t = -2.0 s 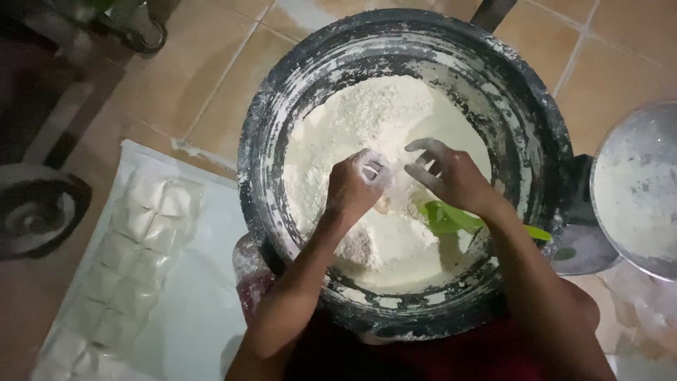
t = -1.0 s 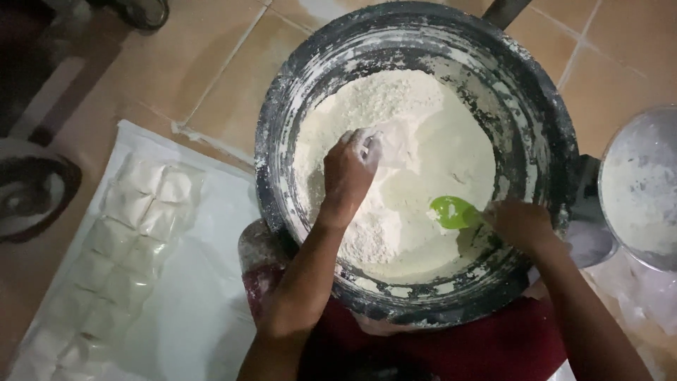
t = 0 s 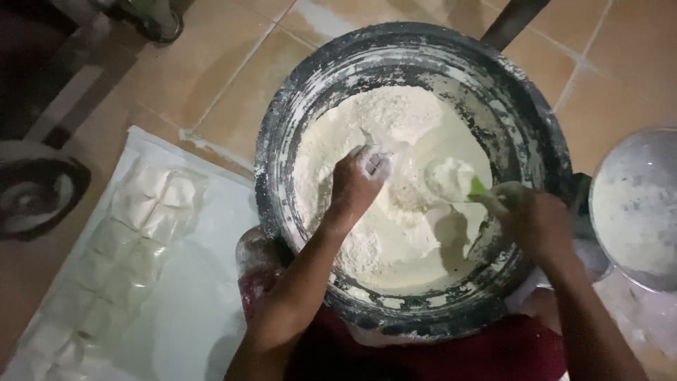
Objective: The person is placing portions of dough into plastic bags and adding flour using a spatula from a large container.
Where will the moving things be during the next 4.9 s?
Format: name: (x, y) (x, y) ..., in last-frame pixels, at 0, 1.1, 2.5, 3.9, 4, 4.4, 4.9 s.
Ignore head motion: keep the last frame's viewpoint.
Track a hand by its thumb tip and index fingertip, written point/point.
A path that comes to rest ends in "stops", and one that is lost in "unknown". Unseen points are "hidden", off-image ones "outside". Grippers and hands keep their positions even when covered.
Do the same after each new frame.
green plastic spoon: (472, 188) (500, 166) (435, 176) (419, 209) stops
small clear plastic bag: (389, 161) (399, 181) (397, 179) (402, 190) (399, 190) (481, 187) outside
left hand: (391, 159)/(383, 158) (406, 172)/(408, 167) (391, 173)/(392, 173) (392, 204)/(397, 185) (386, 197)/(403, 175) (458, 148)/(470, 156) outside
right hand: (474, 197)/(492, 199) (474, 176)/(472, 190) (449, 177)/(450, 173) (426, 200)/(426, 201) (427, 198)/(428, 200) (512, 216)/(515, 196) outside

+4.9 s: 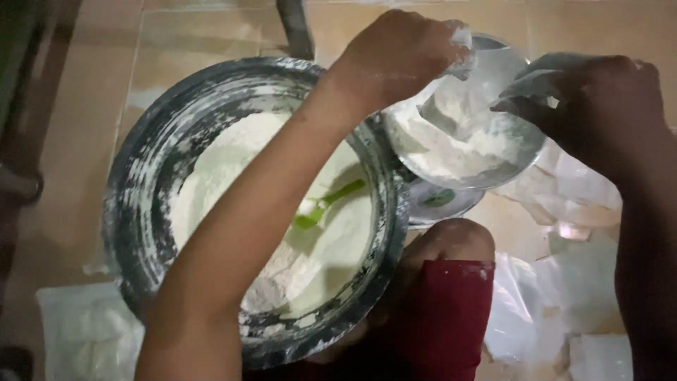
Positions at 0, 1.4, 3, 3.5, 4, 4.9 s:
green plastic spoon: (323, 204) (352, 201) hidden hidden (547, 38) (313, 210)
small clear plastic bag: (461, 104) hidden (476, 102) (461, 104) (453, 98) (425, 133)
left hand: (435, 46)/(449, 56) (225, 236)/(225, 222) (478, 70)/(475, 60) (479, 71)/(486, 46) (423, 42)/(443, 41) (212, 242)/(212, 232)
right hand: (504, 104)/(522, 91) (356, 191)/(358, 178) unknown

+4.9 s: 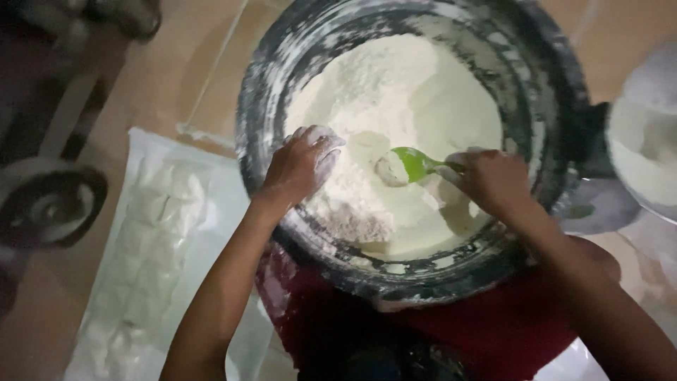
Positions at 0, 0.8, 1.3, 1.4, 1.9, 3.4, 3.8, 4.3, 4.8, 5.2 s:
green plastic spoon: (418, 165) (616, 139) outside outside (452, 157) stops
small clear plastic bag: (658, 138) outside outside outside outside (263, 285) (247, 248) (282, 259) (287, 256) (261, 278)
left hand: (337, 154)/(335, 144) outside outside outside outside (229, 318)/(222, 308) (229, 296)/(224, 286) (272, 281)/(268, 285) (294, 284)/(276, 267) (258, 290)/(246, 278)

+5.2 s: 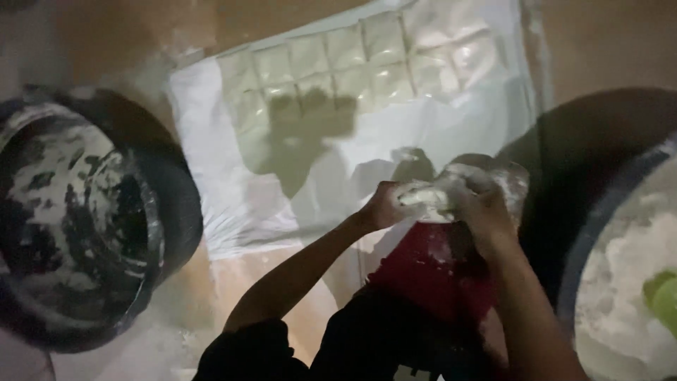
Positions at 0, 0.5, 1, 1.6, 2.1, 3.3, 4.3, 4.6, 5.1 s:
small clear plastic bag: (426, 199) (336, 160) (226, 105) (217, 100) hidden hidden hidden hidden hidden
left hand: (424, 208)/(422, 186) (322, 158)/(322, 153) (219, 110)/(213, 103) (199, 93)/(186, 81) (527, 190)/(521, 171) outside outside outside outside
right hand: (446, 180)/(458, 179) (347, 157)/(356, 169) (381, 184)/(388, 184) (442, 250)/(438, 242) (596, 377)/(605, 371) outside outside outside outside

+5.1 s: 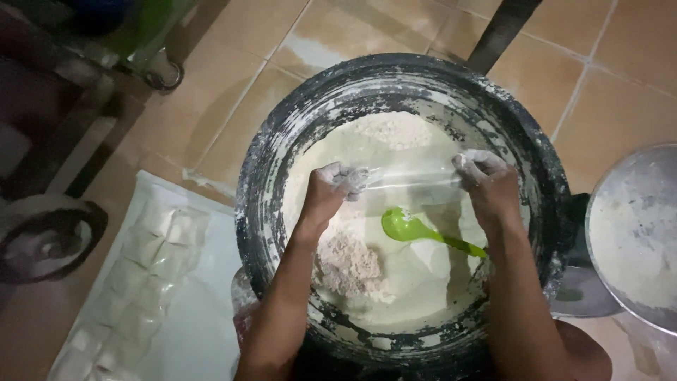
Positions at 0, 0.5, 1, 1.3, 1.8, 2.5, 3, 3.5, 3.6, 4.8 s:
green plastic spoon: (425, 232) (425, 232) (425, 232) (425, 232) (425, 232) (425, 232) (424, 225) (410, 150) (393, 170) (418, 220)
small clear plastic bag: (410, 178) (417, 199) (412, 196) (400, 189) (408, 194) (383, 185) (360, 170) (345, 156) (345, 165) (391, 198)
left hand: (360, 172)/(358, 173) (420, 217)/(406, 189) (407, 196)/(405, 195) (389, 184)/(390, 178) (405, 195)/(398, 183) (371, 184)/(365, 181) (341, 165)/(335, 169) (323, 158)/(320, 164) (332, 162)/(327, 167) (394, 200)/(394, 199)
right hand: (455, 156)/(461, 156) (412, 179)/(416, 193) (418, 174)/(419, 185) (415, 179)/(424, 189) (415, 187)/(417, 182) (413, 201)/(419, 185) (464, 245)/(469, 245) (438, 173)/(440, 173) (415, 189)/(419, 176) (423, 241)/(434, 231)

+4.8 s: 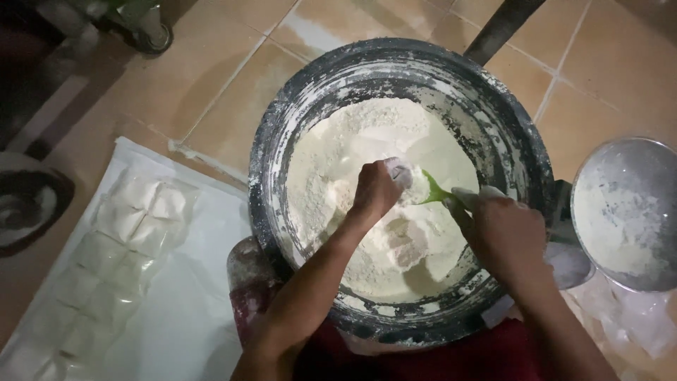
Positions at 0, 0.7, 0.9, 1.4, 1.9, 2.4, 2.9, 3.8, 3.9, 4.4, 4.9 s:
green plastic spoon: (436, 192) (417, 177) (410, 172) (433, 174) (454, 192) (424, 173) (421, 180) (418, 193) (474, 212) stops
small clear plastic bag: (402, 176) (410, 183) (391, 175) (381, 161) (387, 165) (391, 169) (391, 178) (388, 176) (388, 179) (402, 176) (651, 194)
left hand: (405, 176)/(404, 176) (412, 185)/(410, 179) (391, 174)/(389, 173) (371, 169)/(363, 156) (377, 156)/(374, 157) (384, 163)/(381, 168) (387, 169)/(391, 178) (380, 167)/(374, 172) (381, 169)/(374, 171) (392, 153)/(390, 158) (639, 162)/(640, 151)
right hand: (449, 207)/(454, 200) (463, 188)/(467, 205) (450, 180)/(447, 195) (455, 177)/(455, 179) (477, 201)/(477, 192) (447, 173)/(450, 169) (424, 158)/(425, 172) (411, 205)/(417, 186) (394, 203)/(398, 188) (420, 195)/(423, 196) outside

